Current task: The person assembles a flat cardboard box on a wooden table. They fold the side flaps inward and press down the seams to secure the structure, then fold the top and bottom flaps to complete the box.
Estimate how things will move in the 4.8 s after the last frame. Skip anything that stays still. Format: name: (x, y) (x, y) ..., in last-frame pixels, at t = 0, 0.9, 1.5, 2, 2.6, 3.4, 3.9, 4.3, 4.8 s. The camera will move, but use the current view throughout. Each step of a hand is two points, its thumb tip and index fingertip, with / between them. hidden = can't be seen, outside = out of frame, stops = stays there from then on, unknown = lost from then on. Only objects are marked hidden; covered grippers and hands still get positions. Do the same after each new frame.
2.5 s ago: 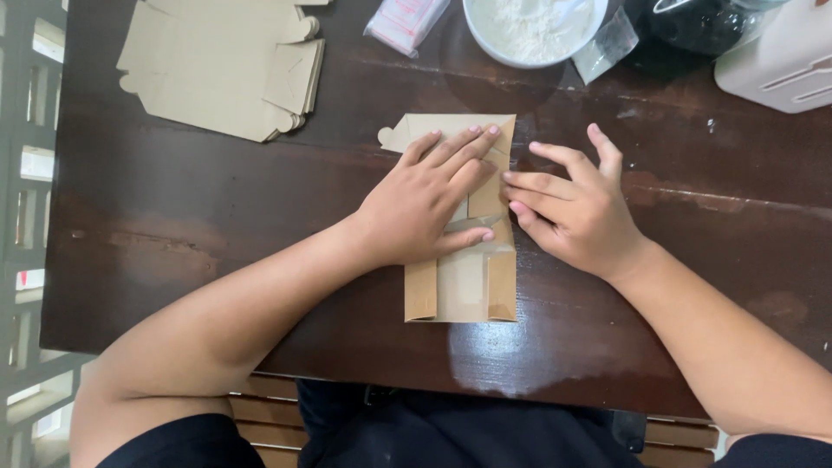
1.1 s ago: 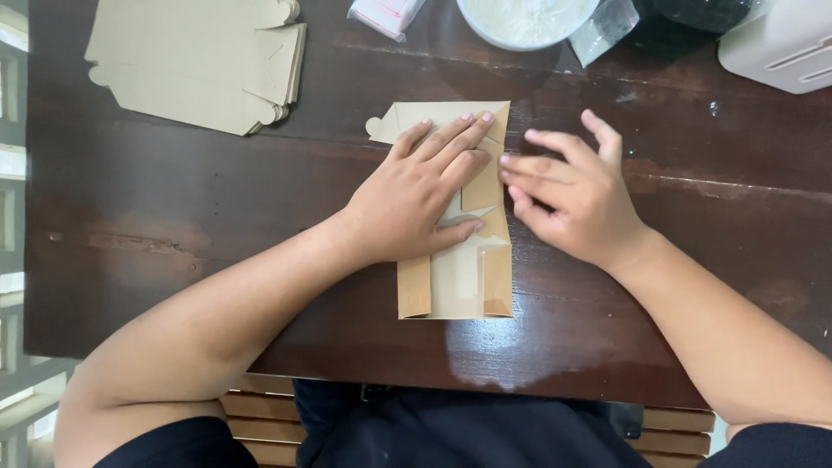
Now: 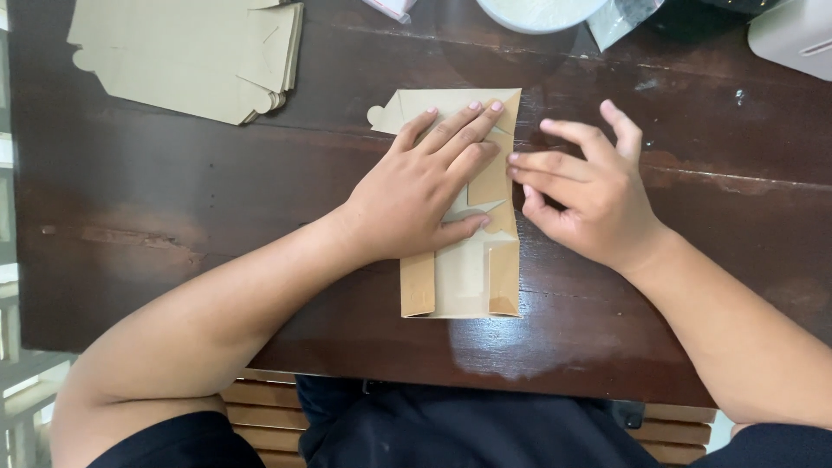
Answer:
right hand: (524, 178)/(512, 176) (527, 183)/(511, 177) (528, 180)/(512, 172) (529, 175)/(511, 170) (529, 176)/(511, 171) (522, 194)/(512, 194) (520, 200)/(513, 203) (523, 185)/(513, 181) (520, 166)/(511, 158)

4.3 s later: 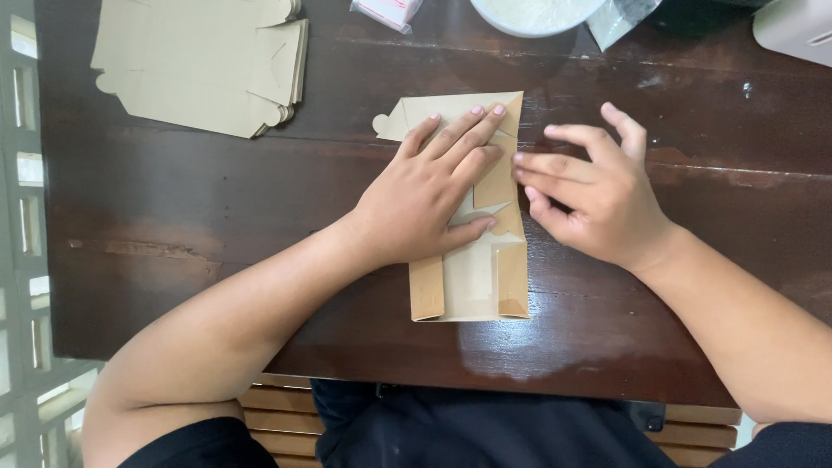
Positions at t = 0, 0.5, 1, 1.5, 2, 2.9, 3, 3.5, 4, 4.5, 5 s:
partly folded brown cardboard box: (465, 207) (465, 207) (466, 208) (465, 208) (466, 208) (465, 207) (466, 208) (464, 218) (464, 230) stops
left hand: (496, 218)/(496, 155) (496, 219)/(497, 152) (497, 219)/(497, 155) (497, 218)/(496, 156) (497, 219)/(497, 155) (498, 219)/(496, 153) (497, 219)/(496, 154) (495, 230)/(501, 166) (493, 240)/(505, 178) (499, 243)/(516, 164) (497, 242)/(518, 163)
right hand: (528, 186)/(518, 183) (524, 167)/(515, 160) (525, 174)/(517, 170) (525, 184)/(518, 187) (528, 188)/(519, 191) (528, 167)/(516, 164) (525, 175)/(516, 170) (532, 170)/(522, 168) (537, 160)/(527, 155) stops

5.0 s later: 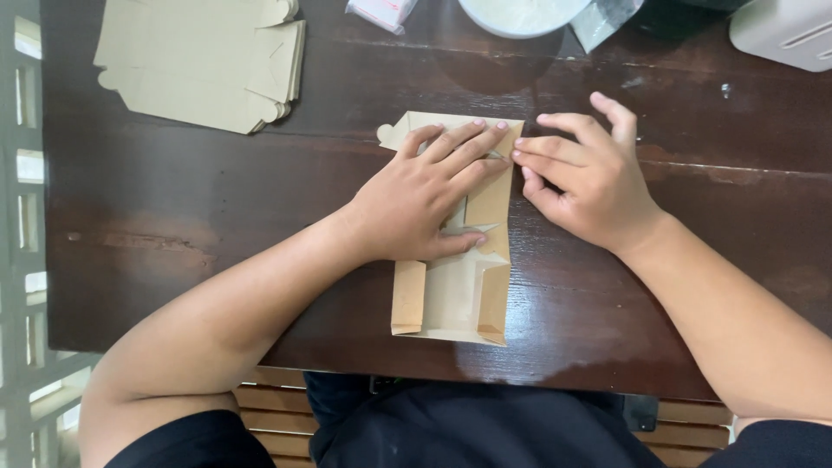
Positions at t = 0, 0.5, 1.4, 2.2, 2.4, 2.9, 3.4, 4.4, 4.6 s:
left hand: (487, 237)/(507, 159) (488, 237)/(507, 161) (489, 235)/(506, 163) (491, 234)/(505, 161) (490, 235)/(506, 162) (491, 240)/(504, 156) (484, 239)/(499, 151) (496, 232)/(486, 137) (501, 234)/(484, 140)
right hand: (525, 157)/(517, 155) (529, 152)/(520, 152) (576, 112)/(589, 75) (539, 145)/(526, 142) (535, 152)/(525, 130) (518, 171)/(506, 115) (505, 198)/(502, 131) (516, 173)/(508, 123) (515, 156)/(508, 103)

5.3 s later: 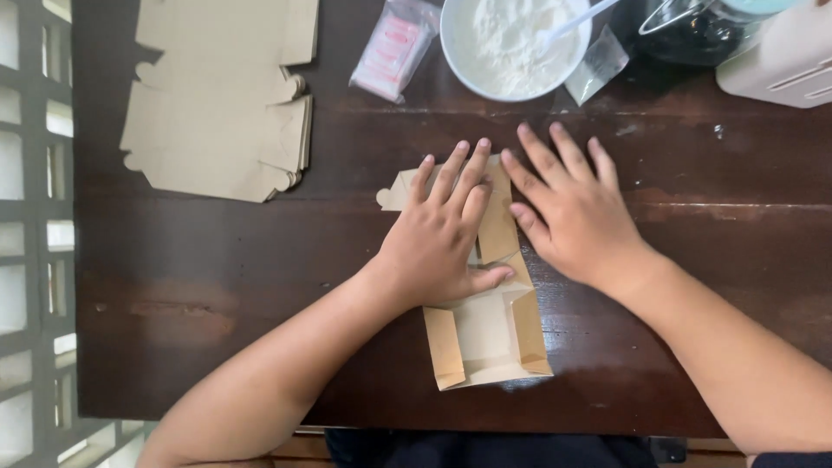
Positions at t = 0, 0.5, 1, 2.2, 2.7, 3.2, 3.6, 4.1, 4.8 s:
left hand: (508, 276)/(483, 187) (517, 271)/(486, 180) (517, 272)/(486, 181) (515, 269)/(499, 154) stops
right hand: (513, 207)/(502, 154) (517, 199)/(501, 179) (514, 202)/(502, 176) (509, 198)/(501, 151) (515, 199)/(504, 167) (516, 202)/(506, 171) (506, 201)/(502, 148) (521, 190)/(504, 167) (515, 199)/(502, 180)

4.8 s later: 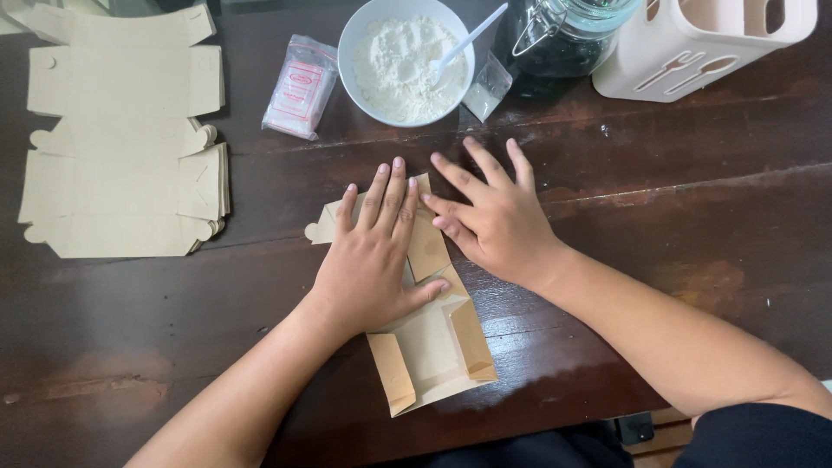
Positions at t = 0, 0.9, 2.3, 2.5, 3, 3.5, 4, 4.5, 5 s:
right hand: (436, 219)/(424, 202) (431, 217)/(418, 188) (439, 216)/(423, 198) (437, 203)/(417, 177) (442, 215)/(423, 189) (441, 235)/(428, 213) (437, 224)/(423, 192) (438, 212)/(420, 184) (439, 224)/(425, 191)

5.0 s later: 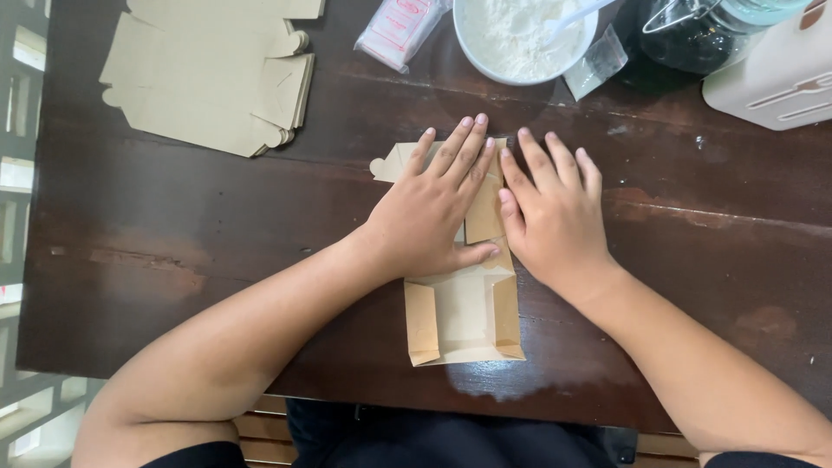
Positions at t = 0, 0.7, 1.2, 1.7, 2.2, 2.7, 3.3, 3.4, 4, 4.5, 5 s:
right hand: (506, 192)/(502, 155) (508, 182)/(500, 146) (503, 192)/(505, 157) (502, 198)/(504, 168) (504, 180)/(504, 150) (502, 181)/(504, 145) (503, 181)/(502, 144) (506, 186)/(502, 153) (509, 177)/(503, 152) stops

